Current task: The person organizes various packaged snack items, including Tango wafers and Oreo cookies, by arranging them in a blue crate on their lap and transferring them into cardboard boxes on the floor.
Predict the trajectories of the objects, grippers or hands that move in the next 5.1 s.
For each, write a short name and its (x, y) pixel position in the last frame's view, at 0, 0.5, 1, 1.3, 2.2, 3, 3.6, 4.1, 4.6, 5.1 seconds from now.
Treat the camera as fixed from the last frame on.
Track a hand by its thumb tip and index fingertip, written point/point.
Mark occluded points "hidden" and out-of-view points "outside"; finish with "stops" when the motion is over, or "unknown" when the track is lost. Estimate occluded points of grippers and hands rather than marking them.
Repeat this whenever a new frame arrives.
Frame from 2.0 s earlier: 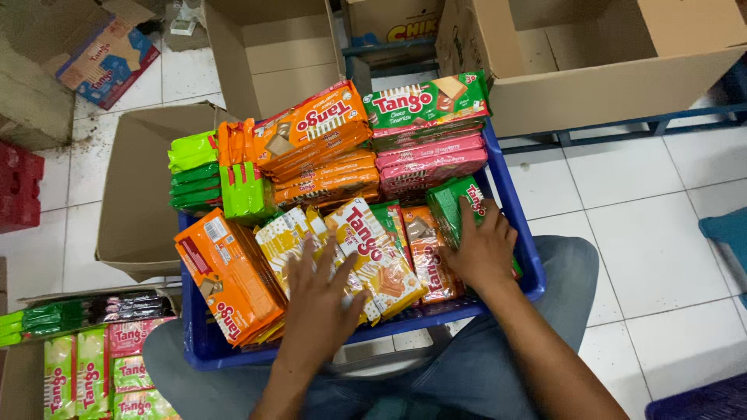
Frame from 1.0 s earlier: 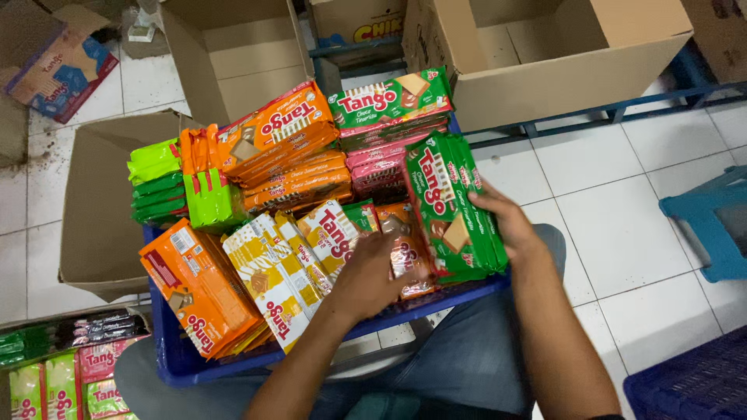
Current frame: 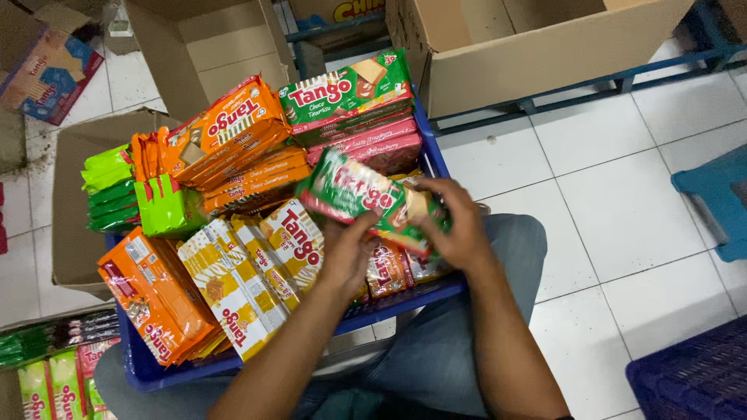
stack of dark green Tango wafer packs: (371, 202) (392, 221) (406, 235) stops
yellow Tango wafer pack: (301, 247) (301, 247) (301, 247) (301, 247) (289, 261) (304, 263) (330, 261) (336, 252) stops
left hand: (383, 204)/(360, 198) (382, 367)/(382, 320) (339, 391)/(345, 337) (307, 380)/(313, 332) (299, 342)/(283, 297) (317, 353)/(294, 317) (313, 350)/(298, 320) (314, 349)/(297, 322) (383, 306)/(355, 254) (320, 351)/(318, 308)
right hand: (413, 215)/(417, 183) (422, 212)/(364, 212) (424, 229)/(384, 257) (423, 234)/(393, 253) (296, 278)/(318, 240) (356, 261)/(311, 230) (345, 264)/(334, 275) (342, 280)/(333, 268) (392, 226)/(387, 196) (394, 277)/(411, 263)

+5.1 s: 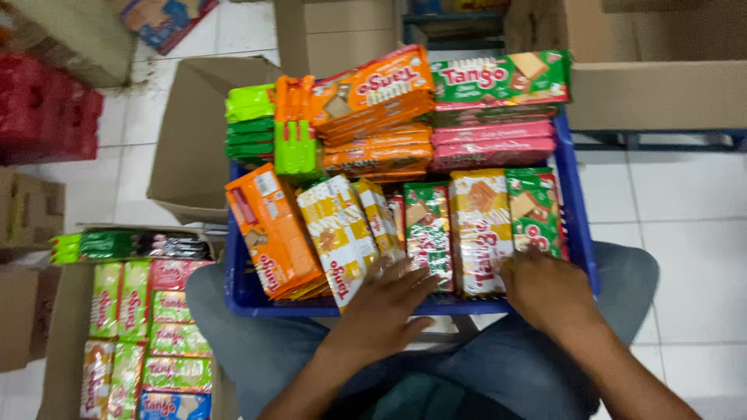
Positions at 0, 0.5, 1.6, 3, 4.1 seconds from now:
stack of orange Tango wafer packs: (272, 231) (269, 224) (429, 189) (414, 236) (432, 240)
stack of yellow Tango wafer packs: (340, 239) (325, 244) (304, 242) stops
left hand: (434, 322)/(439, 280) (313, 257)/(233, 226) (396, 252)/(376, 189) (379, 298)/(383, 272) (383, 302)/(382, 276)
right hand: (499, 273)/(515, 264) (341, 275)/(348, 229) (446, 207)/(453, 177) (399, 248)/(416, 211) (397, 264)/(392, 247)

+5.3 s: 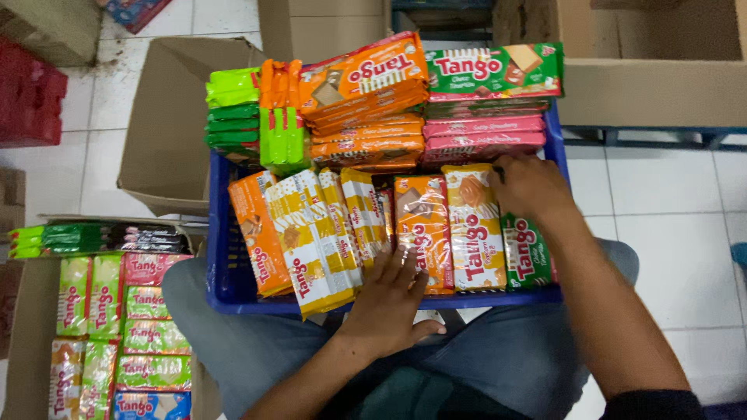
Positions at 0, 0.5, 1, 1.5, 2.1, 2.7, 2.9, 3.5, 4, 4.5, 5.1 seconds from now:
yellow Tango wafer pack: (364, 219) (358, 224) (345, 225) (352, 224) (351, 236) (542, 213) (581, 201) (523, 225) (534, 220) stops
stack of yellow Tango wafer packs: (307, 241) (289, 242) (294, 232) (298, 240) (309, 240) (311, 240) (311, 241) (310, 242) (310, 242) (293, 243) (465, 227)
left hand: (444, 328)/(424, 273) (332, 269)/(275, 231) (355, 267)/(276, 220) (348, 258)/(275, 215) (335, 258)/(266, 217) (322, 261)/(264, 221) (310, 255)/(262, 220) (318, 260)/(271, 221) (314, 258)/(271, 221) (296, 254)/(267, 223) (446, 309)/(433, 255)
right hand: (487, 174)/(496, 166) (318, 221)/(353, 191) (335, 232)/(353, 199) (315, 210)/(346, 201) (321, 230)/(353, 203) (547, 200)/(545, 191) (591, 191)/(609, 169) (486, 250)/(480, 234) (531, 272)/(498, 256) (457, 271)/(443, 248) (468, 231)/(469, 209)

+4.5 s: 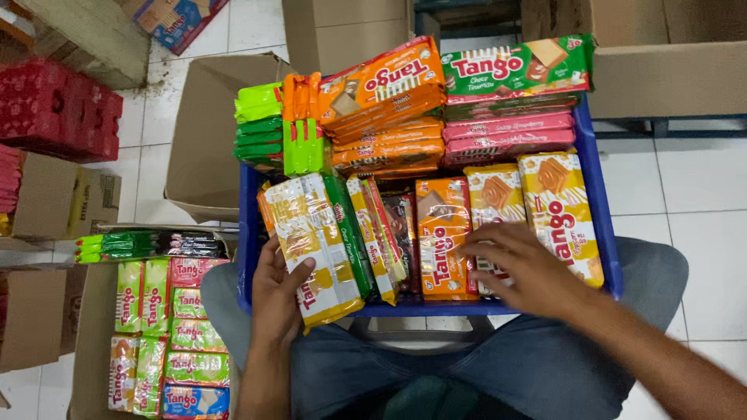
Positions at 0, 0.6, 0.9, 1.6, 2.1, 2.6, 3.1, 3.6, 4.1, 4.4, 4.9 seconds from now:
stack of yellow Tango wafer packs: (312, 250) (482, 231) (498, 225) stops
yellow Tango wafer pack: (370, 240) (370, 240) (370, 240) (370, 240) (370, 240) (370, 240) (370, 240) (367, 236) (379, 220) (439, 230) (449, 233)
left hand: (314, 261)/(288, 231) (461, 316)/(447, 261) (489, 309)/(480, 254) (497, 283)/(505, 223) (502, 275)/(502, 216) (457, 257)/(413, 221) (433, 269)/(433, 225) (360, 257)/(377, 251) (365, 236)/(388, 234) (412, 242)/(442, 237) (449, 259)/(414, 204)
right hand: (474, 277)/(459, 253) (485, 235)/(487, 213) (507, 242)/(531, 204) (562, 231)/(555, 202) (495, 253)/(495, 218) (485, 262)/(486, 223) stops

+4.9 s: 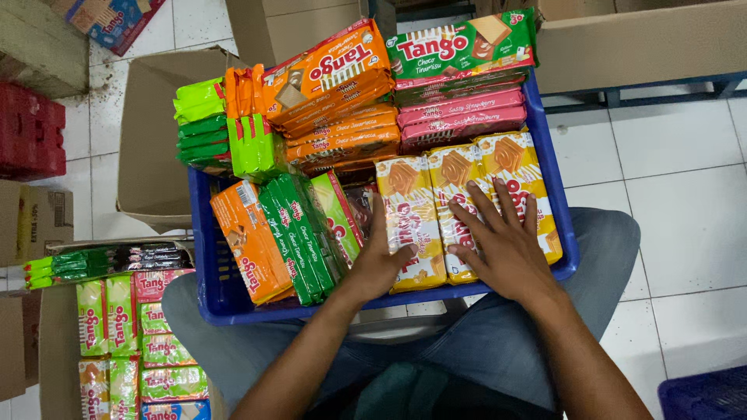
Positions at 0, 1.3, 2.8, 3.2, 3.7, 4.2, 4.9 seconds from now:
stack of dark green Tango wafer packs: (299, 239) (294, 235) (423, 229) (364, 231) (288, 239) (352, 232) (346, 235)
lime green Tango wafer pack: (337, 222) (337, 222) (251, 266) (217, 275) (212, 283) (212, 283) (221, 274)
left hand: (414, 248)/(377, 195) (309, 248)/(249, 217) (288, 291)/(242, 234) (265, 279)/(225, 246) (295, 240)/(262, 200) (352, 225)/(322, 202) (264, 277)/(194, 245)
right hand: (451, 248)/(450, 205) (368, 265)/(367, 218) (455, 223)/(430, 221) (355, 246)/(314, 261) (382, 263)/(365, 260) (389, 252)/(390, 209) (392, 261)/(391, 211)

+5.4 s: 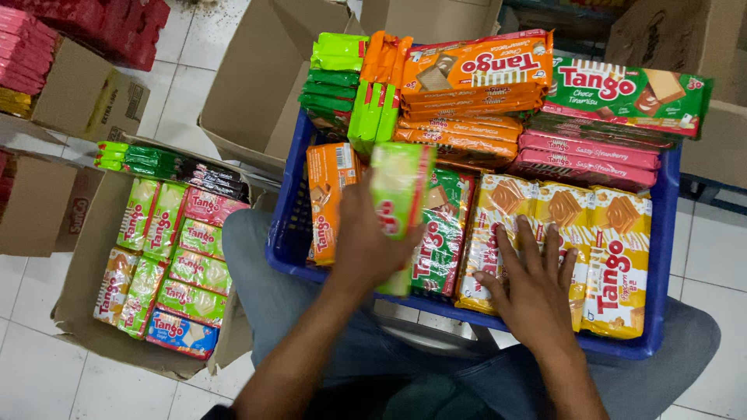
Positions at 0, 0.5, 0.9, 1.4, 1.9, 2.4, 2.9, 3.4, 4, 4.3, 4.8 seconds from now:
lime green Tango wafer pack: (397, 217) (444, 229) stops
stack of orange Tango wafer packs: (333, 203) (333, 203) (333, 203) (333, 203) (333, 203) (333, 203) (333, 203) (338, 202) (281, 207) (309, 233) (382, 217)
left hand: (424, 229)/(370, 169) (451, 242)/(417, 194) (460, 257)/(417, 194) (473, 261)/(428, 191) (469, 262)/(427, 193) (466, 263)/(428, 192) (468, 259)/(418, 188) (364, 223)/(311, 173) (235, 219)/(271, 209) (246, 269)/(310, 227) (376, 232)/(368, 188)
right hand: (479, 276)/(499, 229) (478, 274)/(499, 227) (479, 269)/(505, 223) (544, 286)/(601, 243) (540, 334)/(604, 306) (560, 356)/(583, 328) (512, 292)/(525, 266) (464, 277)/(476, 240) (468, 281)/(475, 240) (443, 289)/(447, 250) (439, 292)/(444, 255)

